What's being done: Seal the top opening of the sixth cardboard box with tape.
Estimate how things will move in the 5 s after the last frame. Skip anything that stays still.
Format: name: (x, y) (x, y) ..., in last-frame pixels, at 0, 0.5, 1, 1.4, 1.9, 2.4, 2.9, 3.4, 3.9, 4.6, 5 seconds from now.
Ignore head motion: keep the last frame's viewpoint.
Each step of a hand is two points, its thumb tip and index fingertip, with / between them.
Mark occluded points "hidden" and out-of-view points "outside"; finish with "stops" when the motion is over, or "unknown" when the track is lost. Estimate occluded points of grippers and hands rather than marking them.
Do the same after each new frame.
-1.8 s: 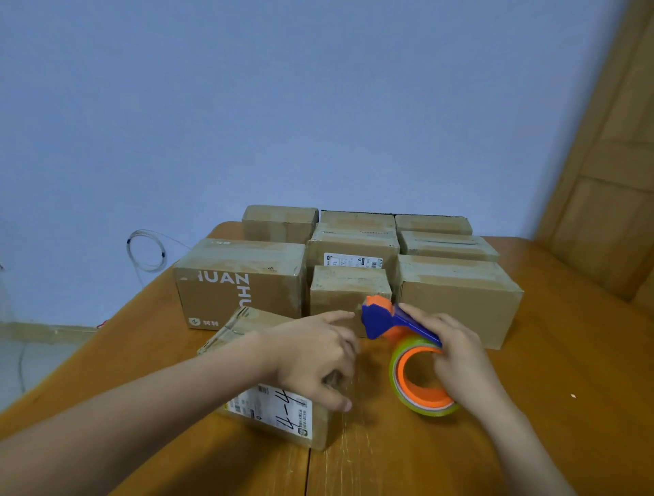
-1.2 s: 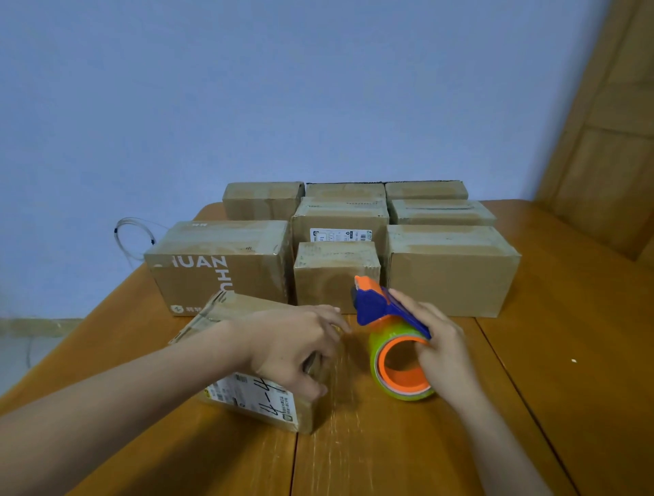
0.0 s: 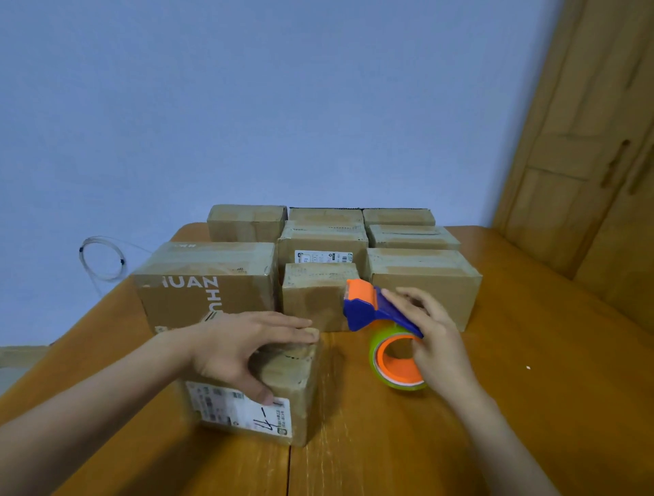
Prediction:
cardboard box marked 4-4: (250, 389) (268, 399) (302, 414) (288, 419) stops
blue and orange tape dispenser with tape roll: (389, 334) (379, 314) (374, 311) (373, 302) (364, 304) (364, 305) (382, 288) (365, 300) (363, 303) (420, 330) (415, 340)
left hand: (277, 402)/(321, 333) (335, 359)/(308, 314) (327, 341)/(293, 318) (291, 288)/(307, 302) (282, 256)/(336, 281) (251, 255)/(314, 294) (278, 297)/(296, 293) (297, 258)/(318, 296) (296, 281)/(298, 306) (252, 307)/(244, 341) (251, 322)/(244, 347)
right hand: (413, 338)/(386, 288) (404, 317)/(376, 268) (399, 305)/(363, 264) (411, 295)/(367, 251) (378, 295)/(360, 258) (400, 307)/(365, 261) (429, 293)/(392, 235) (401, 297)/(366, 253) (380, 302)/(353, 260) (451, 341)/(405, 294) (439, 353)/(400, 305)

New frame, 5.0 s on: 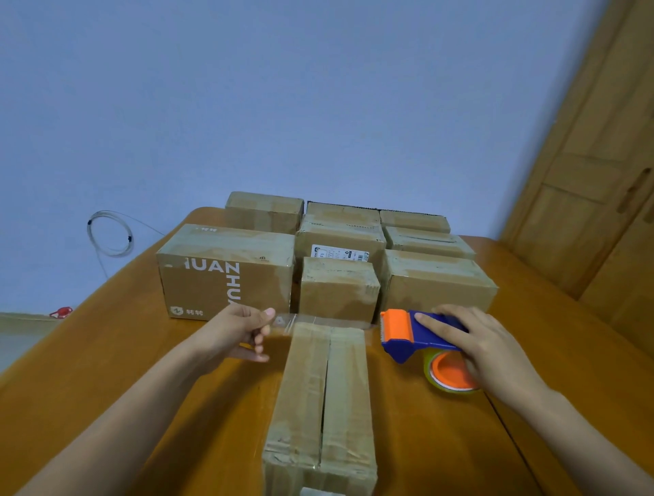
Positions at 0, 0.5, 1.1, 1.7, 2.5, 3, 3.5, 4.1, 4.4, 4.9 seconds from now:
cardboard box marked 4-4: (322, 411) (322, 411) (322, 411) (268, 403) (271, 406) (270, 410) (268, 405) (269, 409) (268, 408) (257, 386)
blue and orange tape dispenser with tape roll: (432, 344) (410, 365) (411, 366) (375, 384) (383, 396) (382, 403) (382, 392) (363, 368) (397, 370) (416, 378)
left hand: (274, 312)/(266, 335) (293, 328)/(296, 358) (280, 322)/(284, 340) (333, 319)/(300, 291) (347, 335)/(309, 297) (347, 335)/(308, 294) (342, 345)/(310, 290) (341, 341)/(310, 290) (340, 345)/(314, 294) (327, 380)/(337, 294)
right hand: (454, 359)/(423, 309) (424, 380)/(402, 330) (425, 391)/(404, 332) (376, 436)/(379, 353) (390, 427)/(369, 353) (388, 405)/(355, 355) (383, 379)/(346, 344) (365, 363)/(345, 343) (399, 349)/(368, 340) (425, 382)/(402, 347)

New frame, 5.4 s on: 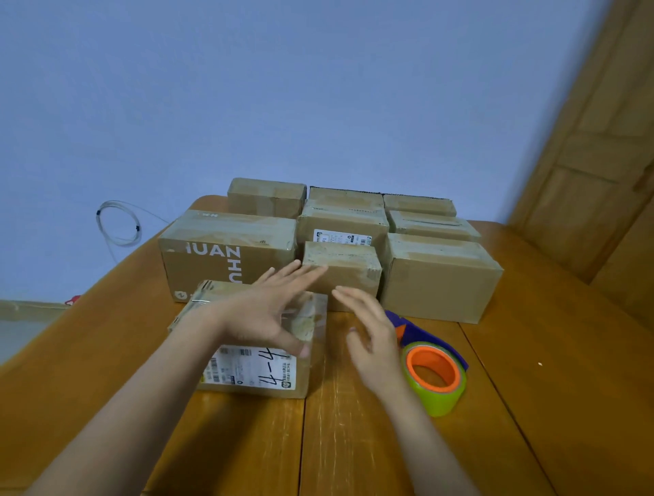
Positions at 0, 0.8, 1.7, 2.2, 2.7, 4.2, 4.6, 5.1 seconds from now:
left hand: (317, 357)/(329, 263) (313, 360)/(321, 281) (311, 362)/(323, 285) (311, 366)/(322, 285) (310, 367)/(321, 286) (311, 364)/(319, 286) (310, 365)/(318, 286) (308, 371)/(320, 288)
right hand: (350, 328)/(330, 291) (328, 353)/(311, 314) (314, 297)/(311, 288) (318, 299)/(312, 297) (318, 297)/(313, 300) (324, 307)/(308, 303) (342, 310)/(325, 302) (309, 342)/(315, 346)

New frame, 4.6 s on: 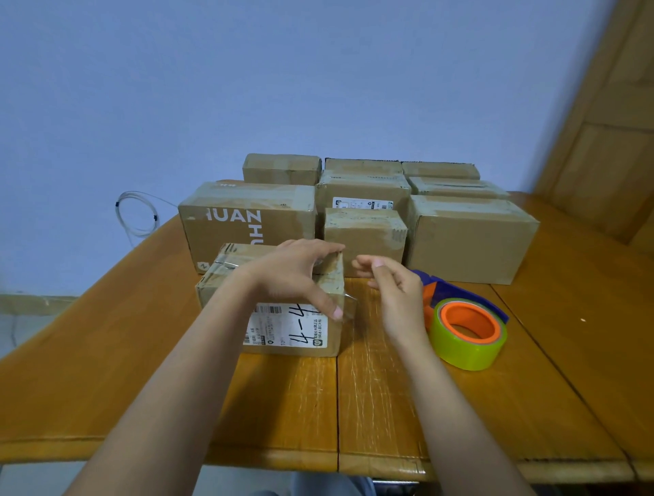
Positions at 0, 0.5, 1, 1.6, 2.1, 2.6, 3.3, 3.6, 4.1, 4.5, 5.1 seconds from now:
cardboard box marked 4-4: (273, 303) (274, 304) (274, 305) (273, 304) (273, 304) (273, 303) (276, 304) (275, 307) (327, 328) (342, 337) (356, 350)
left hand: (344, 316)/(345, 244) (343, 320)/(347, 245) (345, 320)/(346, 244) (343, 317)/(345, 244) (345, 316)/(346, 245) (346, 316)/(346, 245) (344, 311)/(348, 246) (345, 323)/(351, 253) (349, 355)/(398, 262) (328, 344)/(365, 281) (370, 308)/(382, 273)
right hand: (373, 261)/(354, 255) (342, 291)/(348, 297) (342, 288)/(346, 301) (342, 289)/(336, 279) (347, 295)/(358, 250) (320, 318)/(360, 259) (340, 295)/(327, 261) (342, 289)/(326, 278) (338, 327)/(353, 307) (346, 321)/(333, 294) (338, 333)/(344, 305)

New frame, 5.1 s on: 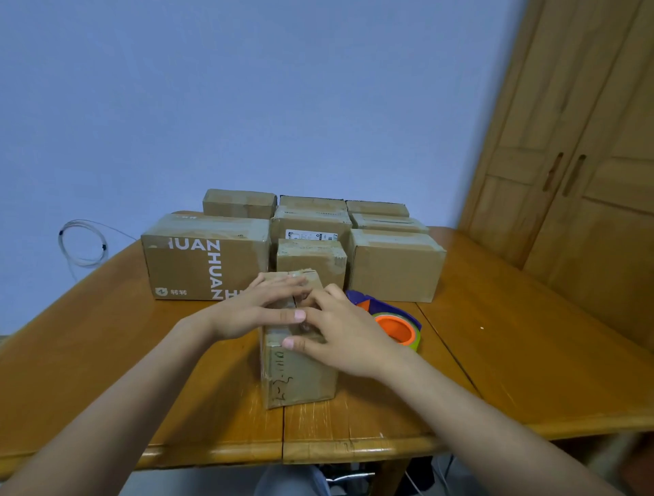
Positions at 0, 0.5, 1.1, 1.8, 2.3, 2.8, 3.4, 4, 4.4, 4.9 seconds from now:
blue and orange tape dispenser with tape roll: (388, 322) (382, 331) (379, 294) (352, 244) (359, 237) (360, 253) (402, 268) (380, 310) stops
left hand: (305, 312)/(319, 288) (314, 299)/(309, 266) (326, 303)/(322, 273) (309, 227)/(315, 243) (312, 228)/(317, 239) (283, 246)/(285, 259) (253, 260)/(245, 278) (259, 299)/(260, 318) (270, 298)/(275, 321) (267, 304)/(250, 297)
right hand: (282, 335)/(289, 316) (366, 325)/(364, 280) (387, 291)/(372, 268) (381, 238)/(340, 207) (379, 227)/(343, 193) (385, 242)/(340, 223) (421, 263)/(383, 244) (400, 309)/(372, 276) stops

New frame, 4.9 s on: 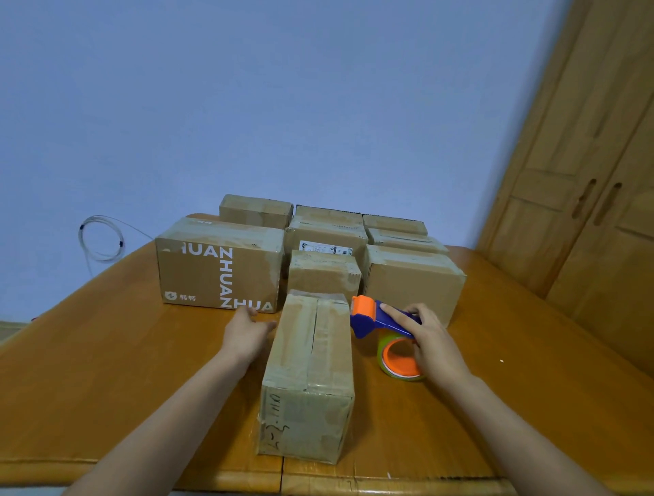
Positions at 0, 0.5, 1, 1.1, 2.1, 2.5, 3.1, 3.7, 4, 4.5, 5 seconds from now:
cardboard box marked 4-4: (308, 376) (268, 369) (253, 364) (249, 362) (252, 364) (251, 362) (250, 362) (251, 362) (250, 362) (252, 362) (243, 355)
blue and orange tape dispenser with tape roll: (391, 335) (372, 339) (358, 346) (360, 346) (369, 355) (379, 367) (358, 351) (349, 342) (344, 336) (362, 347) (385, 356)
left hand: (276, 319)/(258, 309) (312, 281)/(285, 271) (324, 305)/(291, 253) (331, 309)/(296, 254) (321, 308)/(289, 254) (320, 309)/(288, 256) (319, 322)/(294, 255) (320, 321)/(291, 256) (318, 321)/(291, 256) (315, 319)/(287, 258) (310, 341)/(313, 260)
right hand: (409, 335)/(387, 297) (393, 340)/(372, 297) (377, 361)/(362, 307) (380, 352)/(363, 300) (395, 362)/(364, 311) (390, 368)/(362, 318) (364, 339)/(334, 309) (340, 314)/(317, 308) (332, 316)/(319, 307) (356, 325)/(336, 326) (402, 355)/(388, 342)

